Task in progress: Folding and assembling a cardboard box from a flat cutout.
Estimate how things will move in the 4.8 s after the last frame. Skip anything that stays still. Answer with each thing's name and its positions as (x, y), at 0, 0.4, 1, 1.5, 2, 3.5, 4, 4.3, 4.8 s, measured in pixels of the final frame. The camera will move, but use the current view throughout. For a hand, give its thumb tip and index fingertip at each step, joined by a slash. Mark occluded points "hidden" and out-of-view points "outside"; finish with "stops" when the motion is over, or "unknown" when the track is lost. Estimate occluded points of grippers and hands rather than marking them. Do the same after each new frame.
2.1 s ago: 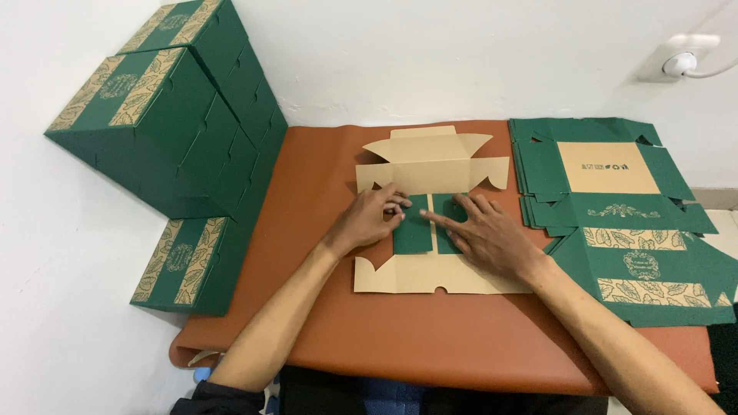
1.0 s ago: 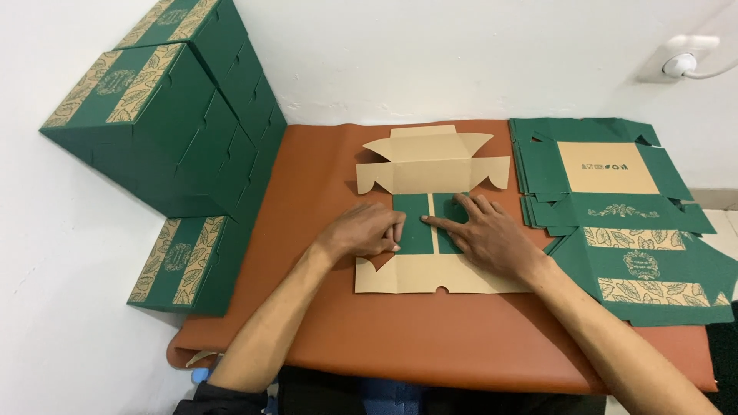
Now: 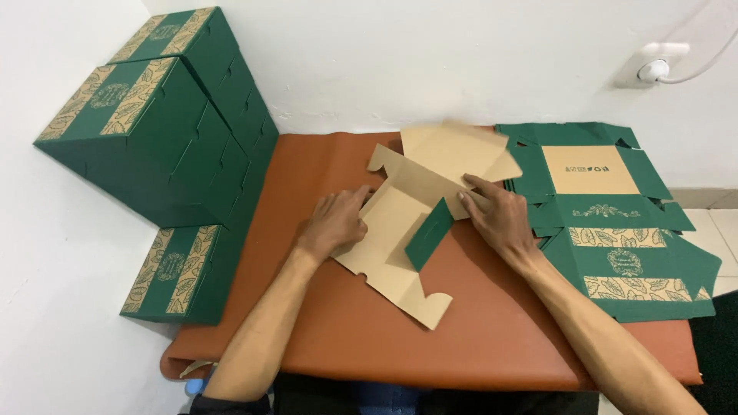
green and tan cardboard box: (417, 219) (448, 207) (454, 194) (454, 197) (451, 199) (428, 177) (429, 182) (426, 186) (427, 187)
left hand: (354, 225)/(370, 190) (392, 227)/(406, 184) (376, 244)/(401, 223) (407, 230)/(398, 229) (412, 233)/(402, 232) (382, 202)/(385, 193) (396, 205)/(394, 197) (400, 211)/(399, 202) (410, 222)/(410, 204)
right hand: (459, 195)/(460, 176) (521, 184)/(522, 183) (455, 210)/(453, 206) (443, 217)/(436, 214) (439, 228)/(434, 219) (475, 216)/(466, 210) (449, 225)/(455, 221) (452, 224)/(453, 221) (458, 216)/(461, 210)

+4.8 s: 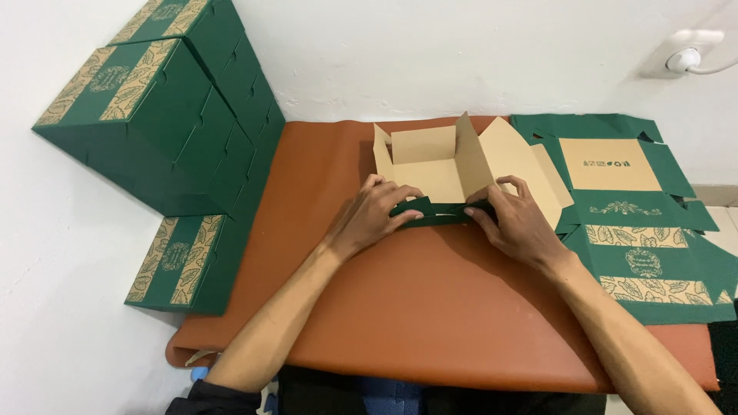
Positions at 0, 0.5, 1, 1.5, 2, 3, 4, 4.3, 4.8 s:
left hand: (419, 216)/(420, 197) (426, 218)/(425, 208) (426, 220)/(424, 211) (429, 222)/(432, 210) (429, 225)/(435, 208) (428, 226)/(439, 205) (395, 191)/(405, 182) (384, 215)/(403, 194) (410, 215)/(409, 214)
right hand: (470, 210)/(472, 204) (466, 204)/(468, 196) (456, 212)/(455, 205) (447, 216)/(453, 215) (452, 225)/(457, 217) (445, 220)/(447, 214) (493, 201)/(484, 177) (490, 180)/(486, 176) (442, 230)/(450, 214)

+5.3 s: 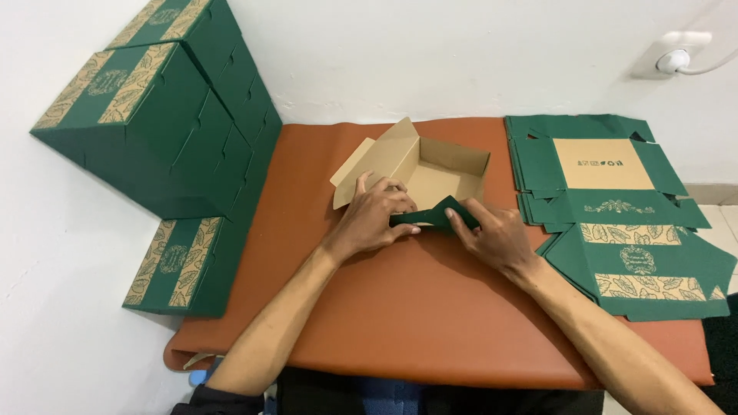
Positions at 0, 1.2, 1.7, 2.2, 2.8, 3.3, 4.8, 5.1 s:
green and tan cardboard box: (429, 187) (433, 177) (434, 176) (430, 176) (430, 177) (429, 176) (431, 197) (425, 207)
left hand: (416, 230)/(413, 221) (401, 225)/(408, 217) (411, 214)/(410, 211) (412, 207)/(408, 203) (413, 204)/(410, 202) (416, 201)/(417, 189) (428, 214)/(417, 221) (370, 172)/(355, 159)
right hand: (452, 213)/(459, 211) (463, 207)/(469, 205) (461, 205)/(467, 201) (457, 202)/(460, 198) (457, 201)/(458, 203) (446, 208)/(452, 199) (480, 189)/(476, 189) (506, 174)/(474, 194)

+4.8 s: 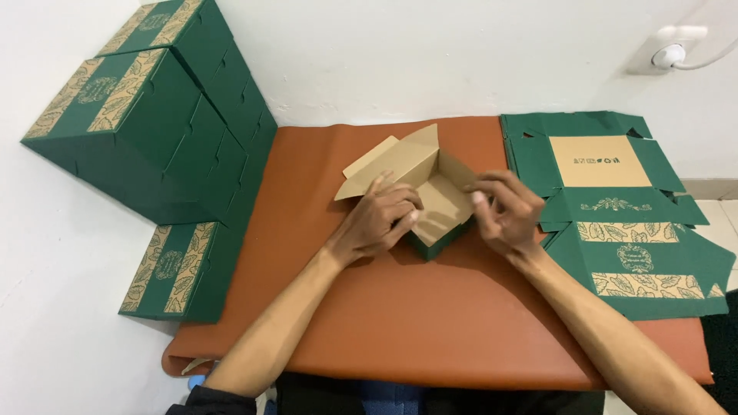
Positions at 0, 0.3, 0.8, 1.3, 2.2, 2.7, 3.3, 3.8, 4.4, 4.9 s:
green and tan cardboard box: (424, 198) (419, 209) (437, 225) (441, 202) (447, 200) (443, 196) (439, 194) stops
left hand: (421, 216)/(411, 222) (363, 174)/(348, 161) (380, 175)/(373, 165) (378, 172)/(378, 168) (396, 188)/(403, 170) (394, 195)/(403, 170) (391, 193)/(399, 167) (393, 201)/(401, 173) (402, 222)/(414, 182) (405, 216)/(416, 185)
right hand: (474, 189)/(469, 190) (499, 174)/(468, 194) (485, 172)/(504, 143) (493, 165)/(497, 157) (499, 180)/(496, 169) (488, 184)/(489, 182) (496, 197)/(481, 182) (491, 204)/(478, 183) (460, 208)/(457, 187) (459, 215)/(457, 193)

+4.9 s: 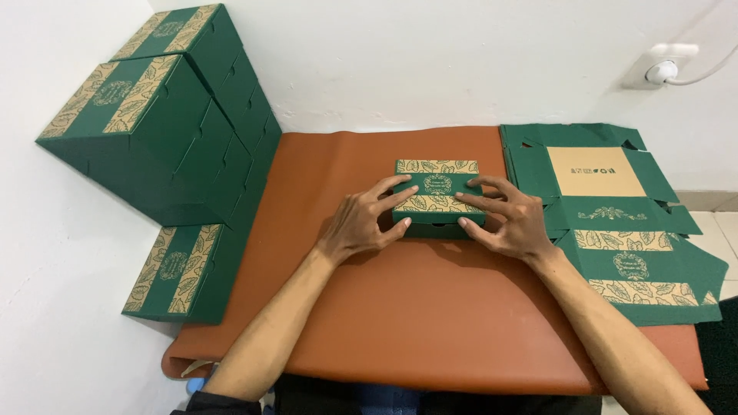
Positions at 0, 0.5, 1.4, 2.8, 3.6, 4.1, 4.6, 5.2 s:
green and tan cardboard box: (437, 197) (436, 197) (438, 197) (434, 194) (434, 192) (434, 194) (433, 195) (402, 191)
left hand: (407, 221)/(419, 191) (408, 217)/(418, 190) (413, 224)/(418, 191) (420, 226)/(428, 203) (423, 223)/(434, 207) (426, 225)/(432, 203) (417, 241)/(399, 162) (409, 240)/(360, 174)
right hand: (460, 220)/(458, 199) (466, 212)/(458, 199) (490, 201)/(485, 222) (446, 221)/(442, 204) (441, 223)/(434, 202) (442, 217)/(437, 204) (446, 214)/(437, 204) (465, 200)/(466, 168)

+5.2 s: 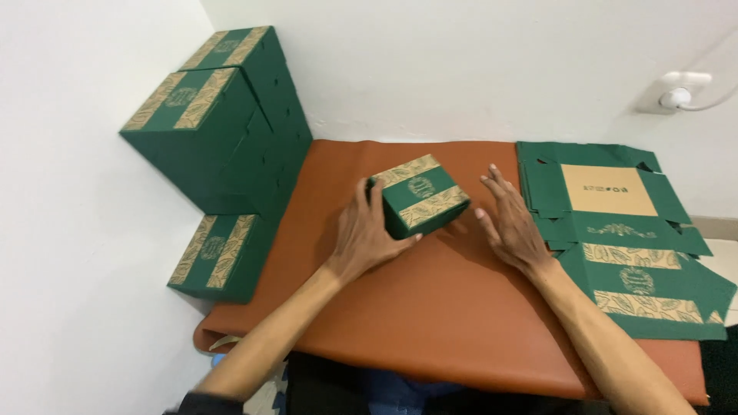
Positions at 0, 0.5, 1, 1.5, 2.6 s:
green and tan cardboard box: (420, 196) (197, 249) (194, 239) stops
left hand: (424, 240)/(382, 178) (227, 283)/(141, 272) (236, 262)/(160, 255) (441, 227)/(445, 188) (429, 228)/(433, 204)
right hand: (478, 207)/(480, 177) (473, 215)/(470, 192) (506, 207)/(528, 188) (520, 203)/(548, 199) (567, 183)/(571, 191)

